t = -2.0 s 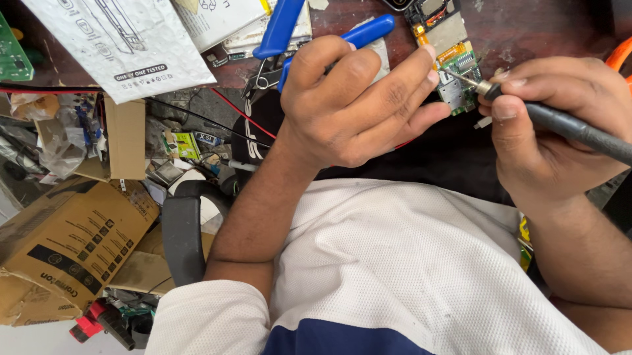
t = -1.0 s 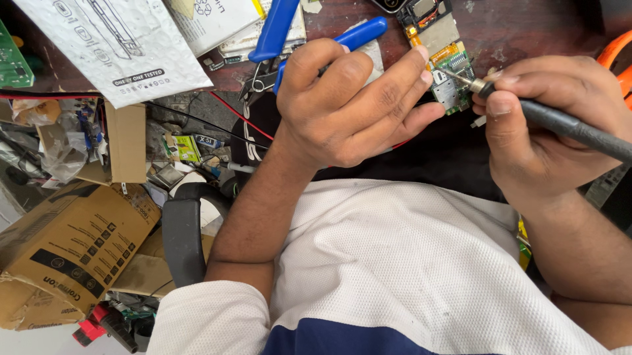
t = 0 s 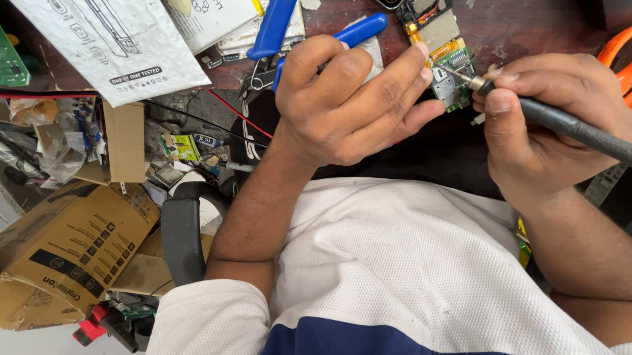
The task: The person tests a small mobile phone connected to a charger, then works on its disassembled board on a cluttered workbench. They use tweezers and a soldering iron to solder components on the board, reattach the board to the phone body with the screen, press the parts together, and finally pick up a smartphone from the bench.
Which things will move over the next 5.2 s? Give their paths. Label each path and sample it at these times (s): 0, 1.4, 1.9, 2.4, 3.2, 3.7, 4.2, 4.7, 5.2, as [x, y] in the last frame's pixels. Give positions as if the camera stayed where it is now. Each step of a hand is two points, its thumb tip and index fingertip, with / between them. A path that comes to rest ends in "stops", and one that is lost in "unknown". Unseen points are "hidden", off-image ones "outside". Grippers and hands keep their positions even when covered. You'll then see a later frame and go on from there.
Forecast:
soldering iron: [553, 117] [547, 124] [546, 120] [545, 120] [544, 119] [543, 119] [541, 121] stops

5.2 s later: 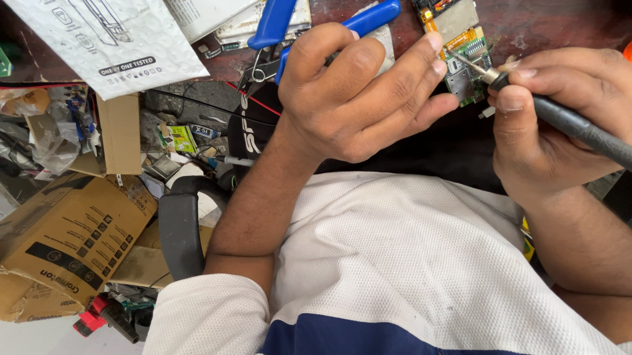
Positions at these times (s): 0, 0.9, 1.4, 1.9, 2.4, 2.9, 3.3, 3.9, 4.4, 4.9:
soldering iron: [561, 116] [558, 118] [559, 117] [556, 117] [558, 119] [568, 118] [592, 150] hidden hidden hidden
phone circuit board with screen: [458, 43] [457, 44] [456, 43] [456, 43] [456, 43] [456, 45] [468, 61] [479, 114] [468, 126] [433, 21]
right hand: [504, 86]/[523, 77] [501, 86]/[519, 77] [502, 85]/[522, 76] [497, 86]/[517, 77] [500, 87]/[520, 78] [515, 79]/[533, 77] [526, 115]/[558, 88] unknown

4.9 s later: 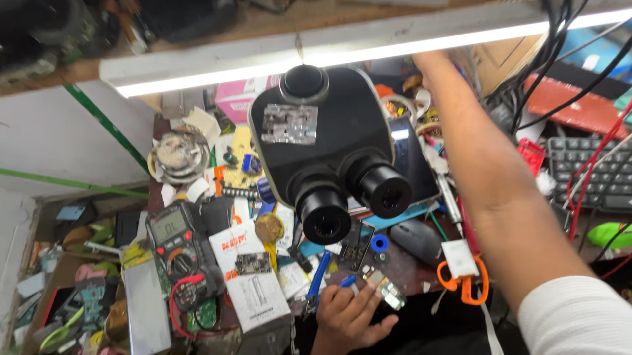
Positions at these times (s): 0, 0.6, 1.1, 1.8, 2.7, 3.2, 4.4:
phone circuit board with screen: [383, 287] [411, 318] [445, 354] outside outside outside outside
black and white phone battery: [360, 257] [360, 257] [360, 257] [360, 257] [367, 264] [454, 348] outside
left hand: [397, 316]/[378, 294] [417, 349]/[402, 334] outside outside outside outside outside
right hand: [383, 33]/[397, 25] [434, 354]/[430, 338] outside outside [374, 302]/[374, 278] outside outside

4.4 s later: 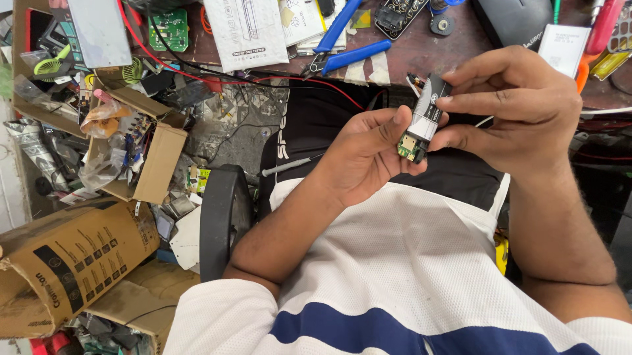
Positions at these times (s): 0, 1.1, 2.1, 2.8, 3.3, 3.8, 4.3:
phone circuit board with screen: [410, 138] [407, 135] [419, 130] [425, 104] [421, 117] [424, 124] [430, 132]
black and white phone battery: [429, 108] [422, 104] [431, 114] [445, 111] hidden hidden hidden
left hand: [397, 110]/[429, 122] [392, 108]/[416, 121] [412, 129]/[440, 124] [425, 114]/[419, 127] [426, 130]/[404, 138] [427, 140]/[404, 144] [436, 150]/[414, 147]
right hand: [430, 140]/[446, 96] [411, 154]/[432, 112] [416, 165]/[436, 124] [449, 169]/[464, 94] [431, 147]/[424, 132] [427, 146]/[428, 138] [434, 149]/[444, 152]

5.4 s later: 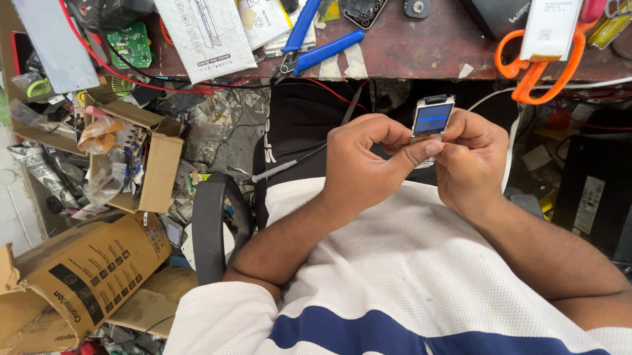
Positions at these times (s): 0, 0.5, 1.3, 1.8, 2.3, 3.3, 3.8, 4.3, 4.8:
phone circuit board with screen: [430, 126] [418, 124] [434, 143] [435, 143] [434, 141] [435, 138] [434, 147] [434, 145] [453, 155]
left hand: [437, 148]/[414, 145] [426, 145]/[403, 145] [437, 165]/[413, 161] [439, 165]/[413, 163] [440, 164]/[413, 162] [440, 162]/[414, 162] [440, 167]/[412, 166] [437, 164]/[412, 163] [412, 148]/[403, 145]
right hand: [434, 144]/[447, 146] [422, 145]/[431, 146] [486, 124]/[440, 111] [468, 125]/[436, 126] [468, 123]/[436, 124] [467, 119]/[437, 122] [467, 130]/[436, 130] [466, 140]/[437, 130] [517, 140]/[471, 104]

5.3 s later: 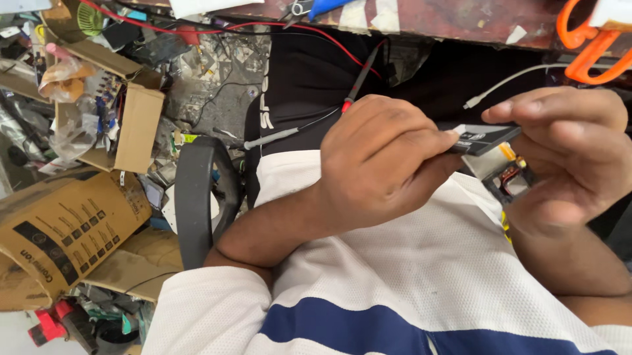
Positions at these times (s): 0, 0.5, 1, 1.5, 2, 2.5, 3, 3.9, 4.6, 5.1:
phone circuit board with screen: [497, 166] [517, 191] [483, 136] [493, 170] [498, 207] [495, 217] [496, 228] [491, 220] [486, 220] [486, 223]
black and white phone battery: [481, 138] [493, 157] [481, 161] [493, 207] [471, 261] [472, 268] [473, 273] [481, 279] [481, 279] [474, 277]
left hand: [466, 147]/[449, 134] [485, 152]/[465, 141] [464, 156]/[454, 148] [468, 180]/[455, 195] [481, 227]/[447, 246] [477, 235]/[447, 256] [459, 236]/[445, 259] [483, 235]/[455, 267] [479, 238]/[452, 263] [467, 237]/[448, 262]
right hand: [558, 220]/[546, 119] [612, 246]/[527, 158] [463, 171]/[579, 122] [456, 200]/[618, 164] [489, 233]/outside [503, 243]/outside [512, 253]/outside [514, 234]/[602, 128] [509, 231]/[595, 127] [508, 237]/[603, 134]

